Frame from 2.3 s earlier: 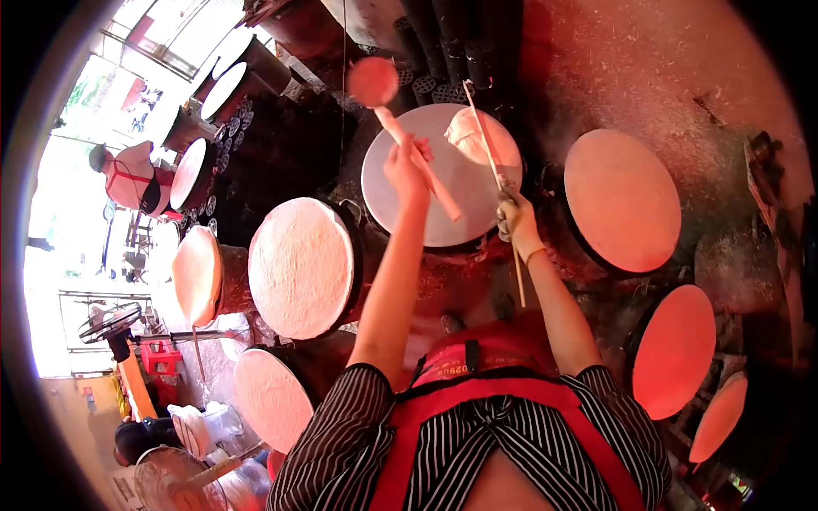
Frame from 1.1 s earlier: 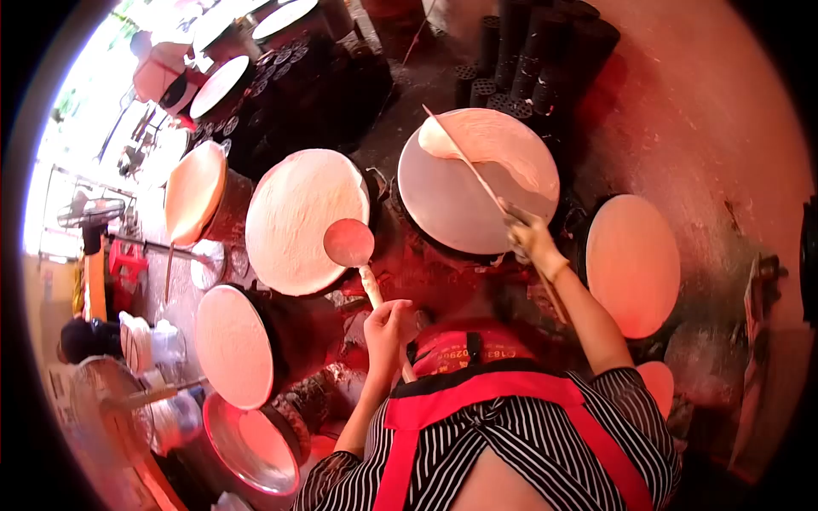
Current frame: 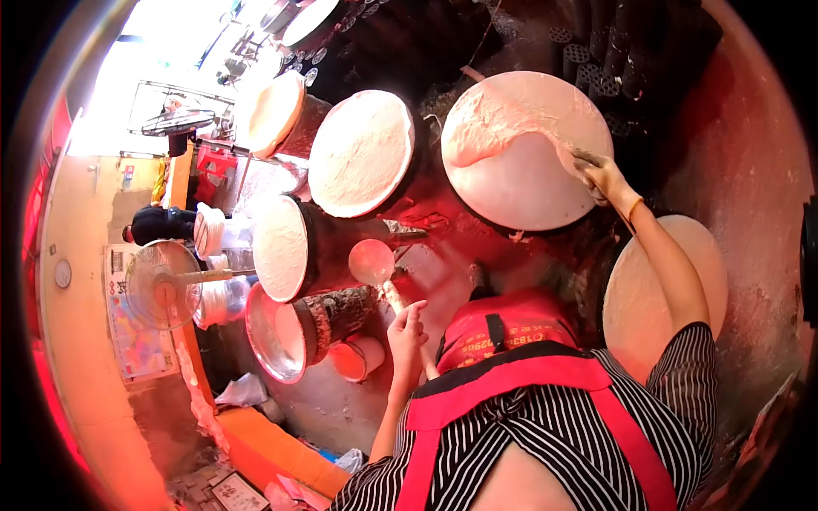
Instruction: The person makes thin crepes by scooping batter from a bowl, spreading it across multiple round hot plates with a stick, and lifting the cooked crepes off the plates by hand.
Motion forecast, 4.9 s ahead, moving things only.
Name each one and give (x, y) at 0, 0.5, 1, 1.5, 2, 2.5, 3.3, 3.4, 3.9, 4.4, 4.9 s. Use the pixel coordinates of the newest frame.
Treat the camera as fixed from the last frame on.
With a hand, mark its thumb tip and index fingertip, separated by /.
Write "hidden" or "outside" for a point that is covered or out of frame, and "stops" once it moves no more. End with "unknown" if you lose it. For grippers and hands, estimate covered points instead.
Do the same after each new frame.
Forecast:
metal ladle with pale wooden handle: (394, 299) (389, 255) (305, 291) (306, 293) (325, 297) (373, 299) (381, 286) (383, 283) (432, 217) (398, 225) (344, 283)
long flat wooden spreading stick: (562, 151) (547, 237) (414, 160) (443, 247) (479, 261) (554, 246) (545, 250) (520, 241) (540, 271) (541, 254) (415, 265)
left hand: (414, 306)/(424, 304) (401, 275)/(410, 282) (318, 309)/(316, 320) (312, 308)/(322, 314) (332, 315)/(345, 317) (374, 313)/(395, 316) (384, 294)/(392, 295) (386, 291)/(393, 293) (441, 222)/(438, 229) (403, 226)/(405, 233) (348, 283)/(349, 289)
right hand: (581, 173)/(573, 165) (586, 294)/(580, 278) (415, 163)/(416, 160) (438, 248)/(446, 241) (474, 269)/(482, 260) (553, 268)/(560, 251) (529, 249)/(542, 236) (517, 245)/(530, 233) (532, 277)/(541, 262) (530, 257)/(535, 243) (420, 292)/(431, 275)

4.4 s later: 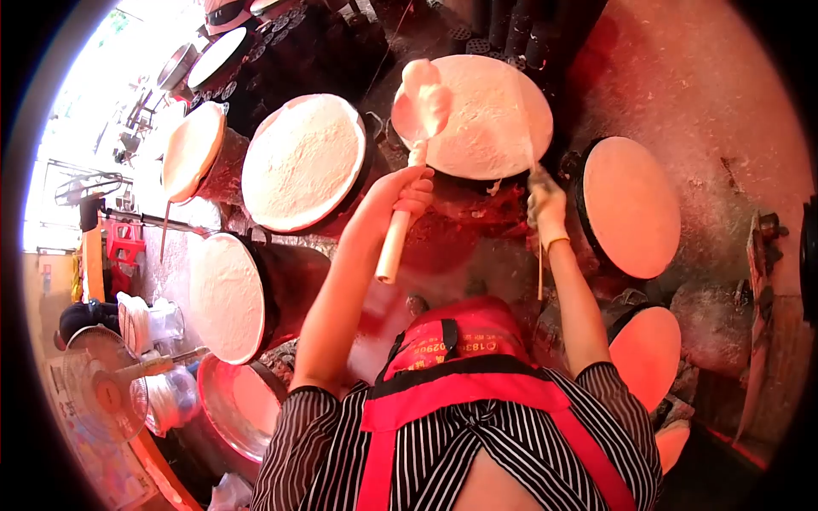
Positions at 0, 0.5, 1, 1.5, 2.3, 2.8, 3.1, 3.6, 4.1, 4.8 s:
metal ladle with pale wooden handle: (414, 166) (338, 280) (347, 307) (353, 314) (340, 304) (264, 238) (245, 221) (250, 234) (378, 377) outside
long flat wooden spreading stick: (534, 181) (418, 231) (336, 326) (347, 338) (305, 324) (439, 88) (403, 123) (396, 156) (470, 440) (551, 488)
left hand: (420, 166)/(424, 172) (344, 277)/(346, 285) (354, 312)/(356, 308) (359, 318)/(364, 315) (340, 299)/(355, 305) (267, 239)/(274, 236) (248, 227)/(254, 225) (253, 241)/(262, 238) (375, 375)/(388, 384) outside
right hand: (527, 187)/(524, 176) (436, 256)/(438, 237) (461, 233)/(458, 226) (468, 215)/(470, 210) (379, 312)/(343, 292) (434, 85)/(438, 81) (408, 134)/(411, 122) (398, 193)/(405, 172) (447, 471)/(460, 468) outside

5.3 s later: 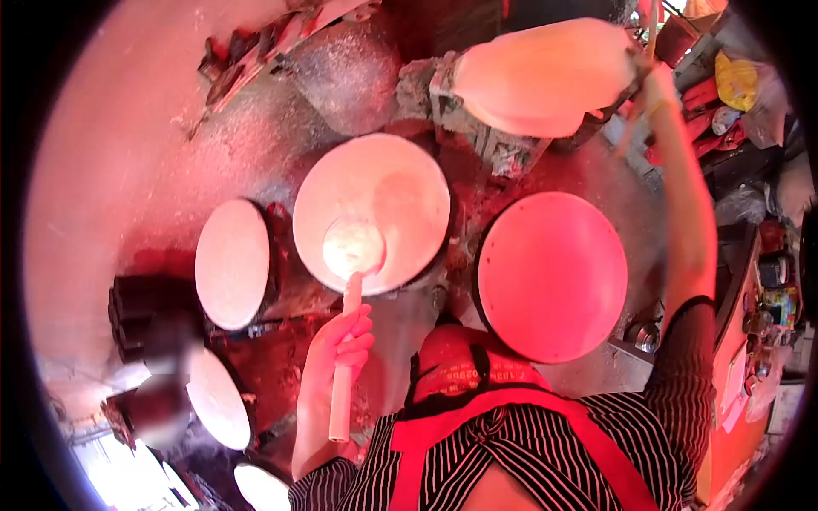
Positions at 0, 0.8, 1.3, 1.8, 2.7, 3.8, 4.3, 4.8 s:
metal ladle with pale wooden handle: (350, 313) (457, 305) (606, 306) (629, 266) (491, 433) (525, 481) (522, 475) (467, 472)
long flat wooden spreading stick: (645, 74) (613, 162) (646, 319) (631, 311) (590, 331) (610, 313) (637, 330) (606, 381)
thin round crepe: (552, 77) (520, 95) stops
left hand: (352, 315)/(363, 311) (469, 309)/(471, 296) (606, 313)/(600, 304) (620, 284)/(618, 281) (510, 431)/(513, 433) (525, 476)/(536, 471) (531, 467)/(536, 464) (475, 473)/(483, 469)
right hand: (632, 55)/(625, 58) (635, 258)/(626, 239) (654, 364)/(654, 345) (635, 335)/(634, 318) (593, 335)/(590, 321) (638, 317)/(624, 310) (652, 339)/(641, 333) (603, 404)/(592, 399)

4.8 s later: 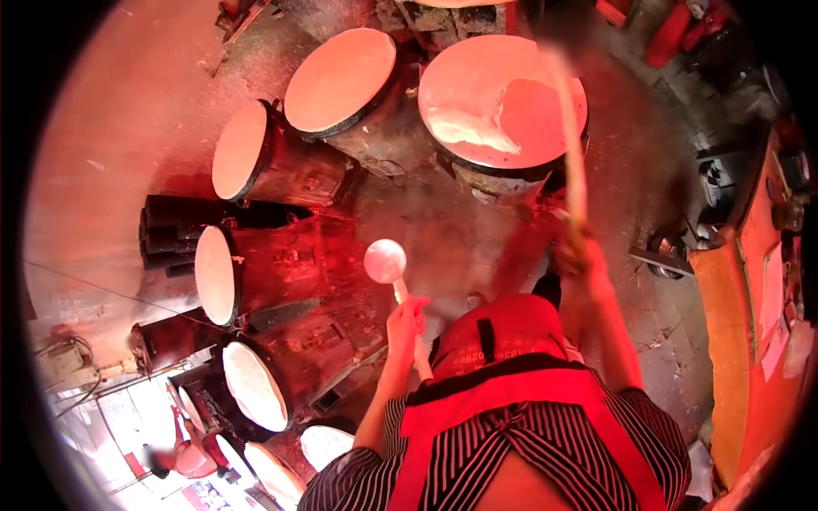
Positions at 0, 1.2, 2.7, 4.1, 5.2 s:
metal ladle with pale wooden handle: (403, 298) (434, 312) (472, 259) (469, 210) (390, 338)
long flat wooden spreading stick: (575, 192) (545, 170) (555, 165) (576, 219) (392, 350)
left hand: (411, 300)/(425, 300) (448, 312)/(460, 306) (478, 261)/(487, 266) (476, 197)/(479, 202) (392, 338)/(400, 334)
right hand: (580, 227)/(563, 220) (561, 206)/(553, 190) (556, 169)/(553, 156) (571, 213)/(566, 190) (467, 195)/(473, 193)

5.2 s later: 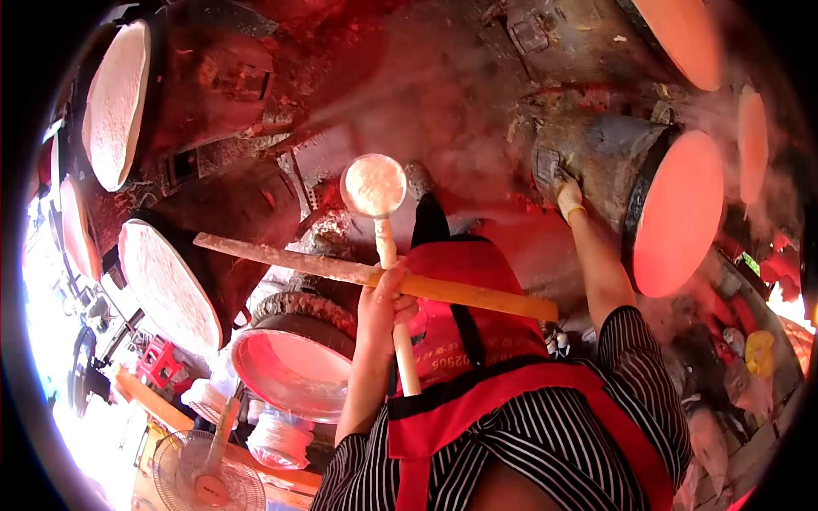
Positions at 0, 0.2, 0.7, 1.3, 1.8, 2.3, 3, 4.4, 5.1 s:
metal ladle with pale wooden handle: (387, 255) (390, 248) (416, 277) (500, 351) (213, 298) (153, 367) (169, 393) (331, 400) (284, 396)
long flat wooden spreading stick: (377, 276) (374, 269) (393, 292) (601, 268) (272, 91) (109, 191) hidden (207, 387) (254, 381)
thin round crepe: (116, 105) (116, 105) (116, 105) (116, 105) (116, 105) (116, 105) (44, 246) (80, 228) (80, 228)
left hand: (397, 267)/(403, 260) (400, 260)/(405, 255) (430, 285)/(433, 283) (508, 352)/(515, 344) (223, 298)/(228, 293) (151, 363)/(150, 355) (170, 393)/(164, 385) (329, 399)/(329, 398) (284, 398)/(290, 395)
right hand: (555, 169)/(554, 169) (555, 171)/(550, 168) (509, 211)/(497, 191) (582, 325)/(602, 308) (365, 150)/(368, 135) (116, 141)/(102, 146) unknown

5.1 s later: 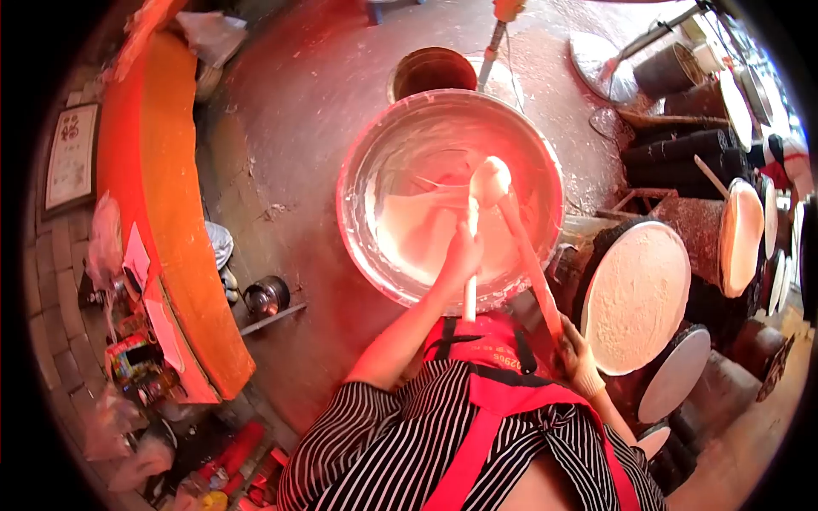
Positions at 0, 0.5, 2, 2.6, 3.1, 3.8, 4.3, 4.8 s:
metal ladle with pale wooden handle: (476, 227) (470, 193) (510, 410) (680, 449) (677, 421) (652, 433) (636, 427) (629, 436)
long flat wooden spreading stick: (533, 268) (527, 254) (589, 403) (670, 462) (652, 437) (668, 406) (651, 431) (651, 436)
left hand: (475, 230)/(465, 224) (469, 190)/(466, 189) (517, 412)/(514, 411) (680, 453)/(684, 446) (681, 422)/(683, 417) (645, 440)/(636, 444) (625, 440)/(620, 441) (628, 439)/(618, 444)
right hand: (561, 331)/(561, 309) (540, 288)/(539, 270) (574, 446)/(583, 446) (645, 479)/(654, 475) (637, 443)/(644, 440) (668, 405)/(672, 403) (650, 430)/(656, 427) (658, 434)/(663, 427)

